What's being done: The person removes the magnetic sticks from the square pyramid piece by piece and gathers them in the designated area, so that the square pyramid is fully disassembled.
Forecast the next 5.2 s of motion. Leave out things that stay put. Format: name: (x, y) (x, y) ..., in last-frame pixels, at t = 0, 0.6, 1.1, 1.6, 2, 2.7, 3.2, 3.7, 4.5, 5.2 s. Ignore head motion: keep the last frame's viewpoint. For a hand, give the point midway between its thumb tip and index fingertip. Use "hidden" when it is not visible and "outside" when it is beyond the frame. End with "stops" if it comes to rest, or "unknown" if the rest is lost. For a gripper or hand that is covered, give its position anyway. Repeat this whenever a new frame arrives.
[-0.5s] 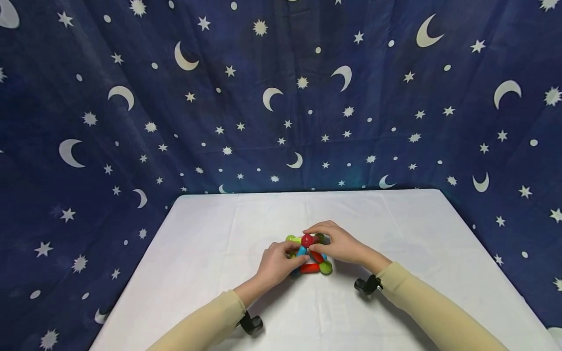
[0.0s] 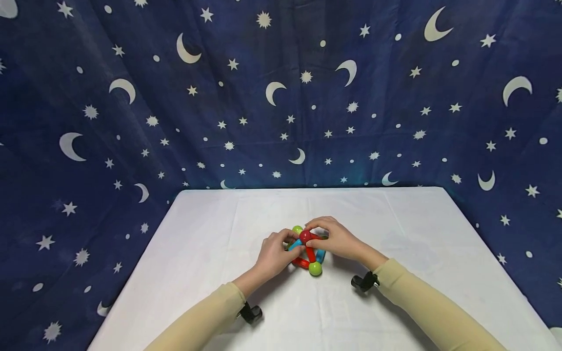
light blue magnetic stick: (297, 245) (296, 241) (297, 241) (295, 239) (296, 240) (294, 235) (294, 233) (293, 231) (296, 227) hidden
red magnetic stick: (310, 253) (311, 250) (311, 250) (310, 250) (314, 250) (309, 249) (305, 246) (298, 244) (288, 238) (291, 227)
red magnetic stick: (314, 237) (314, 234) (314, 234) (315, 234) (317, 234) (319, 235) (318, 238) (314, 250) (309, 247) (301, 245)
left hand: (303, 244) (304, 242) (302, 241) (299, 239) (300, 240) (296, 240) (311, 245) (307, 245) (294, 237) (307, 249)

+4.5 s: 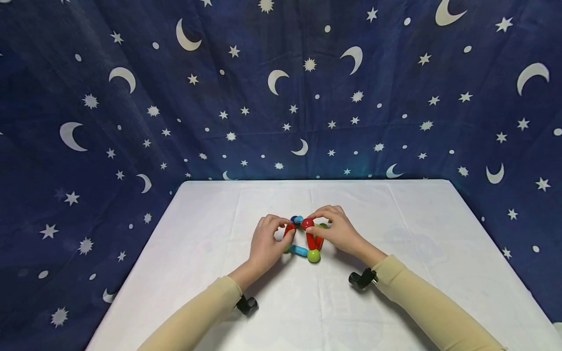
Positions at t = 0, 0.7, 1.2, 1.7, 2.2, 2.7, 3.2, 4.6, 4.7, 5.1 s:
magnetic stick-and-ball square frame: (304, 242) (309, 243) (303, 240) (301, 240) (300, 238) (297, 231) stops
red magnetic ball: (307, 224) (307, 226) (302, 223) (309, 222) (311, 221) (311, 226) (306, 228) (359, 211) (363, 211) (358, 204)
yellow-green magnetic stick: hidden (317, 228) (313, 237) (312, 238) (313, 237) (302, 238) (299, 237) (284, 236) stops
red magnetic stick: (290, 230) (293, 220) (292, 215) (292, 216) (292, 217) (305, 211) (306, 213) (306, 219) stops
red magnetic stick: (311, 240) (302, 238) (296, 232) (289, 229) (289, 232) (288, 218) stops
left hand: (296, 229) (308, 242) (306, 232) (298, 228) (302, 249) (292, 241) (305, 236) (289, 233) stops
right hand: (309, 225) (308, 227) (305, 224) (311, 224) (312, 222) (313, 227) (308, 231) (362, 214) (366, 213) (361, 205)

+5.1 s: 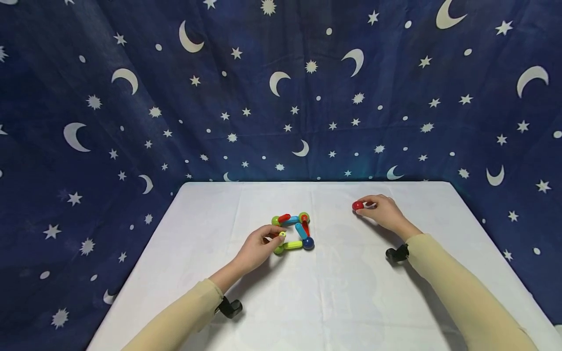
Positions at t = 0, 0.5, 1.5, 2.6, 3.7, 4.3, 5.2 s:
magnetic stick-and-ball square frame: (292, 233) (292, 233) (292, 233) (311, 231) (307, 227) stops
yellow-green magnetic stick: (282, 237) (282, 237) (281, 238) (323, 241) (325, 240) (326, 238) (355, 234)
light blue magnetic stick: (301, 231) (301, 230) (300, 230) (323, 224) (318, 218) stops
red magnetic stick: (305, 220) (305, 219) (305, 219) (314, 212) (309, 209) stops
red magnetic stick: (284, 218) (284, 218) (284, 218) (300, 224) (295, 221) stops
left hand: (286, 236) (286, 236) (285, 240) (322, 251) stops
right hand: (361, 207) (355, 205) (353, 198) (329, 243) (328, 242) (330, 239) (360, 232)

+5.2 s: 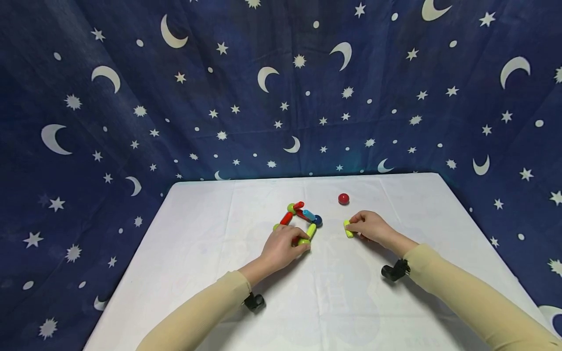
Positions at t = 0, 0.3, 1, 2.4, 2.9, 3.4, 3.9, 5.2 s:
magnetic stick-and-ball square frame: (299, 224) (296, 226) (284, 227) stops
light blue magnetic stick: (308, 214) (305, 217) (294, 223) (308, 225) (308, 225) (314, 220) (358, 218) (359, 229)
red magnetic stick: (286, 218) (283, 219) (277, 212) stops
left hand: (312, 244) (305, 246) (277, 244) (303, 234) (303, 234) (303, 235) (302, 236) (294, 242)
right hand: (352, 227) (353, 218) (298, 225) (311, 226) (310, 225) (317, 220) (360, 216) (347, 209)

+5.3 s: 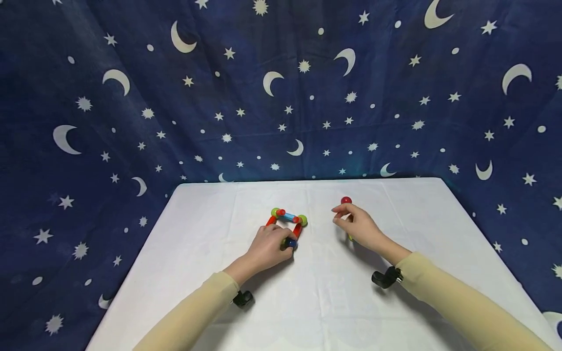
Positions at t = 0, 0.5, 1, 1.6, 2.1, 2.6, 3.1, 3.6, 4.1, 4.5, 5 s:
magnetic stick-and-ball square frame: (287, 226) (280, 229) (278, 229) (276, 222) (276, 222) (276, 222) (277, 222) (277, 222) (276, 222) (278, 223) (284, 231)
red magnetic stick: (298, 220) (292, 227) (303, 226) (306, 226) (307, 226) (312, 225) (374, 221) (375, 231) stops
red magnetic stick: (281, 213) (281, 216) (282, 215) (282, 214) (282, 214) (282, 214) (281, 214) (281, 214) (282, 215) (284, 215) (296, 225)
left hand: (295, 246) (283, 253) (274, 247) (300, 235) (300, 234) (300, 234) (300, 235) (300, 235) (299, 235) (298, 238) (292, 253)
right hand: (336, 216) (292, 231) (304, 226) (308, 226) (309, 225) (315, 225) (374, 219) (377, 229) (377, 229) (376, 215) (306, 224)

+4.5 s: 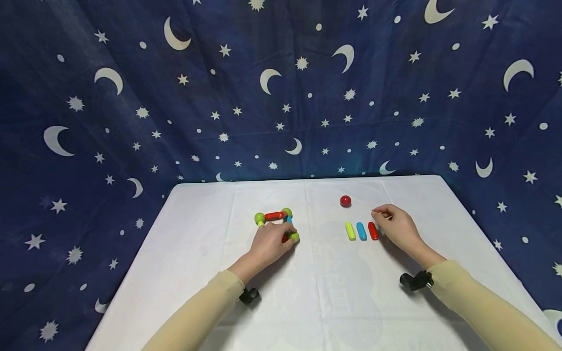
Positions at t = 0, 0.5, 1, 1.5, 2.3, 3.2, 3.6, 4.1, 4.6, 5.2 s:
magnetic stick-and-ball square frame: (277, 223) (283, 232) (283, 232) (283, 231) (282, 223) stops
red magnetic stick: (283, 214) (295, 225) (299, 224) (312, 222) (314, 223) (315, 222) (343, 209) (386, 226) (385, 230) hidden
left hand: (297, 238) (291, 253) (286, 255) (287, 251) (307, 233) stops
right hand: (376, 214) (306, 224) (298, 226) (315, 224) (316, 225) (318, 223) (346, 207) (389, 223) (387, 228) (349, 220)

